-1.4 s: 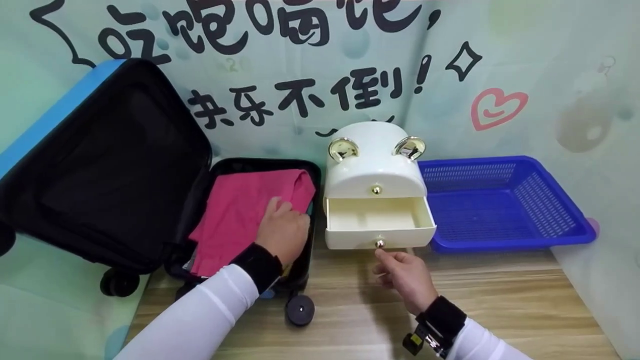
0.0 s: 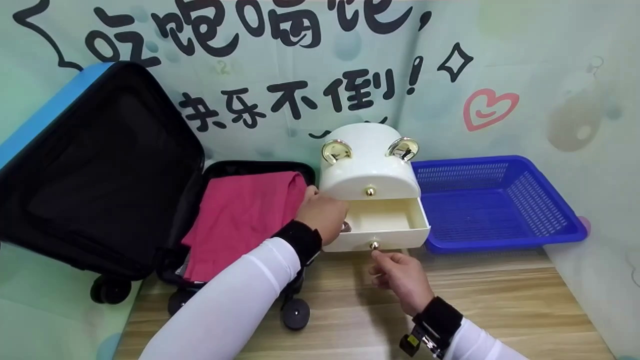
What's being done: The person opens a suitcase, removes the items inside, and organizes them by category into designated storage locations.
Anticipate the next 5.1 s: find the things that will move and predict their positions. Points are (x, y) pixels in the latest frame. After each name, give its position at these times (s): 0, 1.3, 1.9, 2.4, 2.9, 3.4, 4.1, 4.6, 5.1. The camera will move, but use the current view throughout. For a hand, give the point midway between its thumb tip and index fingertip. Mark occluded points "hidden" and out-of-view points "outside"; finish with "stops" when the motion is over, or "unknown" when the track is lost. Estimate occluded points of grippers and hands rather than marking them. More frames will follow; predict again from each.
small bottle with white cap: (345, 227) (347, 224) (343, 212) (343, 212) (343, 212) hidden hidden hidden hidden
white drawer with gold knob: (374, 238) (374, 238) (374, 236) (372, 225) (371, 215) (369, 210) stops
left hand: (340, 218) (345, 215) (343, 204) (312, 201) (290, 201) (267, 199) (250, 201) (245, 203) (226, 206)
right hand: (370, 250) (366, 247) (367, 238) (366, 224) (363, 213) (362, 208) (362, 206) (361, 205) (327, 216)

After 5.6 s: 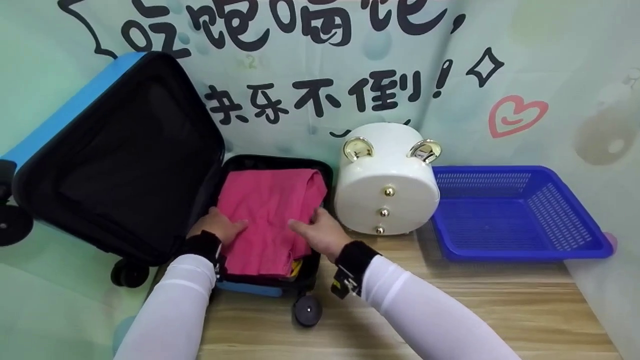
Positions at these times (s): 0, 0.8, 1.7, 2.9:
folded pink garment: (268, 220) (261, 215) (256, 210) (247, 198)
left hand: (228, 208) (233, 220) (229, 211) (232, 174)
right hand: (298, 208) (284, 215) (284, 211) (296, 192)

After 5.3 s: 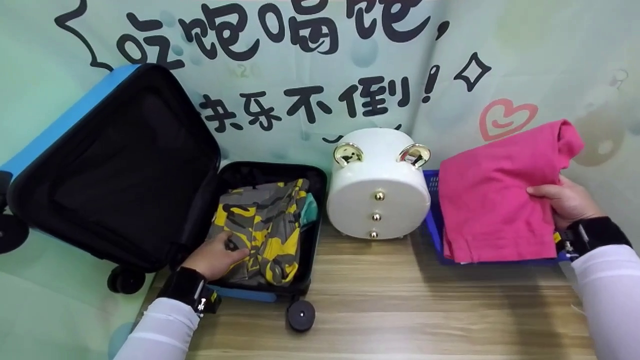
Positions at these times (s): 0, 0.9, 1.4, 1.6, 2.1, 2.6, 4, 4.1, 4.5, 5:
folded pink garment: (501, 196) (487, 220) stops
left hand: (238, 233) (241, 238) (242, 239) (243, 239) (226, 228) (219, 222) (220, 238) (220, 240) (222, 239) (222, 233)
right hand: (521, 176) (518, 207) unknown

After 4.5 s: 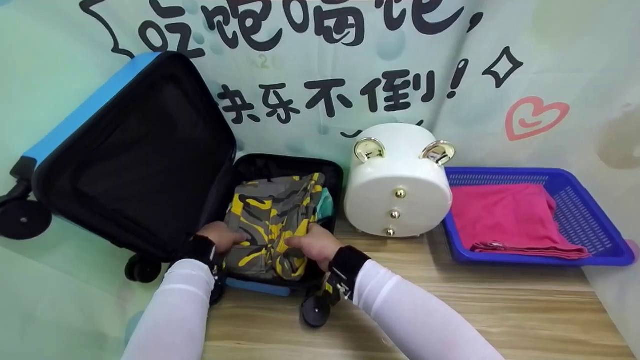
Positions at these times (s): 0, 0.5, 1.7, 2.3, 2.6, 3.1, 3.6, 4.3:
gray and yellow camouflage garment: (273, 225) (273, 224) (271, 225) (272, 222) (271, 222) (270, 213) (279, 210) (296, 198)
left hand: (237, 231) (238, 225) (237, 218) (233, 205) (231, 205) (231, 206) (243, 209) (257, 206)
right hand: (286, 231) (288, 225) (281, 220) (288, 210) (289, 220) (289, 215) (297, 208) (319, 189)

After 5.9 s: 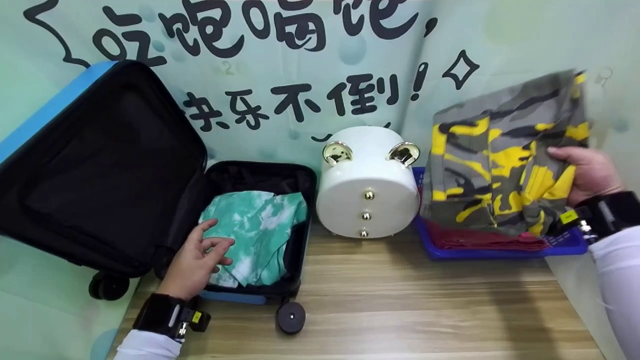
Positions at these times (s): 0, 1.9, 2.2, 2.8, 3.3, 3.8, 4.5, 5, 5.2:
green and white tie-dye garment: (252, 236) (252, 236) (252, 236) (252, 236) (252, 236) (213, 241) (209, 240) stops
left hand: (220, 221) (223, 231) (221, 231) (214, 225) (207, 222) (202, 224) (208, 227) (212, 231) (215, 237)

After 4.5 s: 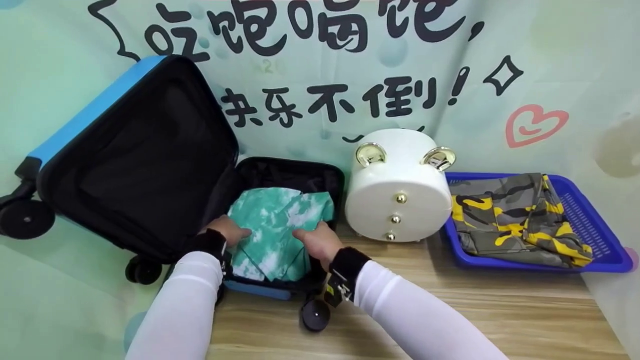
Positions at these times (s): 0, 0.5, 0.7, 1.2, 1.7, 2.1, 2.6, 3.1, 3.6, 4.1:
green and white tie-dye garment: (276, 231) (275, 231) (275, 231) (275, 230) (275, 231) (277, 227) (278, 214) (280, 196) (294, 189) (313, 197)
left hand: (239, 220) (242, 225) (244, 231) (246, 234) (248, 234) (248, 232) (248, 212) (255, 190) (261, 182) (270, 186)
right hand: (305, 219) (298, 222) (298, 222) (291, 224) (283, 229) (288, 225) (288, 206) (289, 195) (311, 187) (346, 196)

